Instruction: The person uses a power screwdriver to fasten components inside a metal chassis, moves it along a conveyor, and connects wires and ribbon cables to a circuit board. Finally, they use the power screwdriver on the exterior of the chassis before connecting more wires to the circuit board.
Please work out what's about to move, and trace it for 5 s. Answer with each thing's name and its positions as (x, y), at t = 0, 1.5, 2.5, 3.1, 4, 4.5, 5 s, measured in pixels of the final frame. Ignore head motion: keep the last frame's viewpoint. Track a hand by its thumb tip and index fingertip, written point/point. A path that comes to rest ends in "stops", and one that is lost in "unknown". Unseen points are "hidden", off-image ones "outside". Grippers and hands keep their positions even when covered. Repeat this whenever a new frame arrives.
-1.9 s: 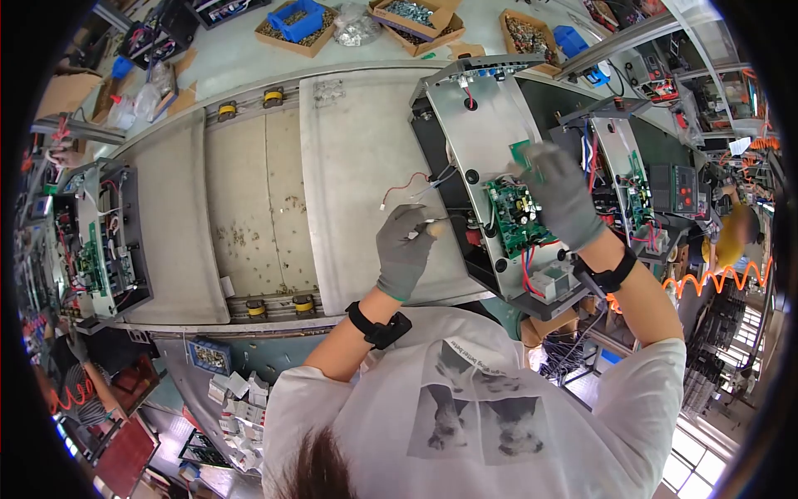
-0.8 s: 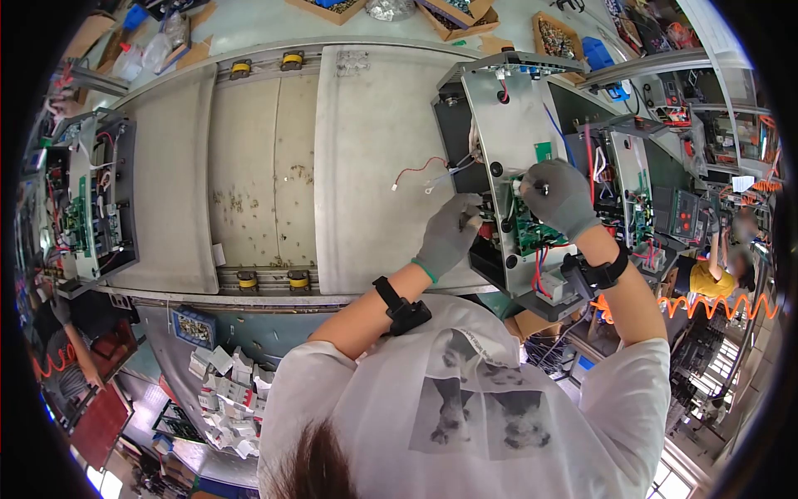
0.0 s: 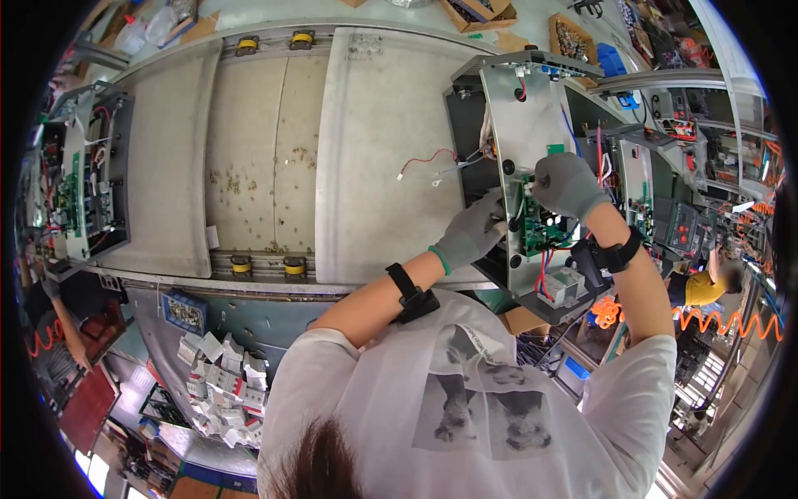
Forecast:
thin red wire with white connector: (426, 158) (426, 158) (436, 153) (445, 137) (462, 154) (464, 152) (494, 164)
left hand: (501, 228)/(501, 190) (516, 220)/(512, 206) (417, 168)/(418, 159) (435, 118)/(429, 113) (492, 175)/(504, 170) (498, 174)/(506, 166) (494, 189)/(504, 171)
right hand: (541, 184)/(547, 184) (536, 186)/(543, 206) (529, 208)/(537, 208) (525, 203)/(536, 205) (524, 201)/(535, 204) (522, 201)/(537, 206) (512, 176)/(513, 159)

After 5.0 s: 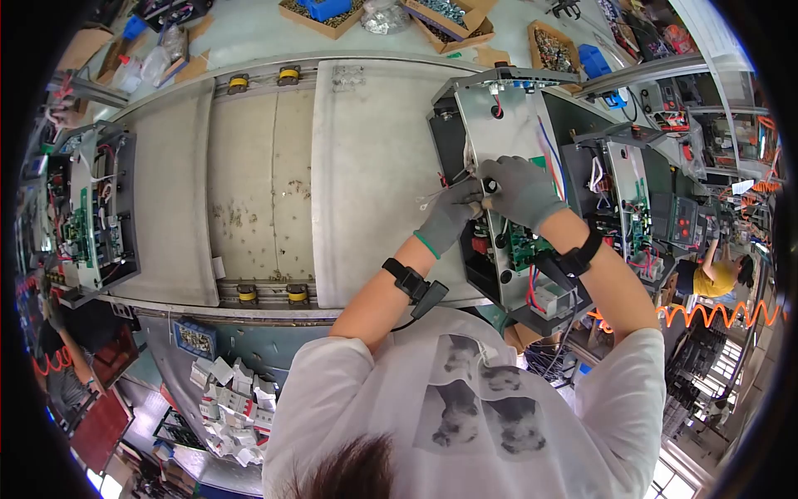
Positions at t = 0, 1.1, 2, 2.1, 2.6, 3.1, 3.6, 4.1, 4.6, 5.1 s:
thin red wire with white connector: (476, 183) (511, 194) (510, 201) (510, 202) (508, 199) stops
left hand: (479, 208)/(488, 189) (510, 219)/(503, 195) (514, 226)/(511, 216) (509, 223)/(508, 214) (511, 224)/(505, 211) (493, 217)/(491, 218) stops
right hand: (493, 194)/(492, 177) (548, 208)/(553, 200) (526, 213)/(518, 206) (528, 214)/(518, 198) (536, 214)/(523, 206) (540, 209)/(535, 203) (522, 201)/(533, 199) (520, 203)/(532, 198) (516, 208)/(523, 207) (516, 211)/(524, 208)

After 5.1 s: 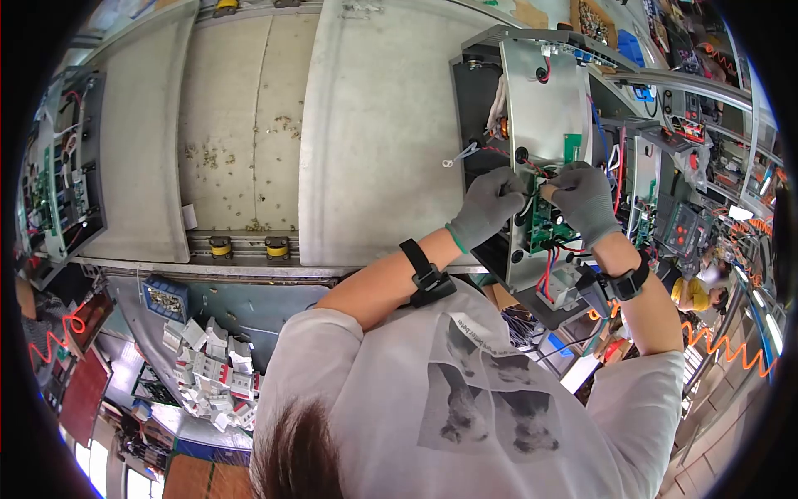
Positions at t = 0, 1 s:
open metal chassis with green circuit board: (546, 160) (565, 174)
left hand: (518, 199)/(516, 200) (547, 205)/(550, 182)
right hand: (546, 191)/(554, 189) (563, 291)/(575, 281)

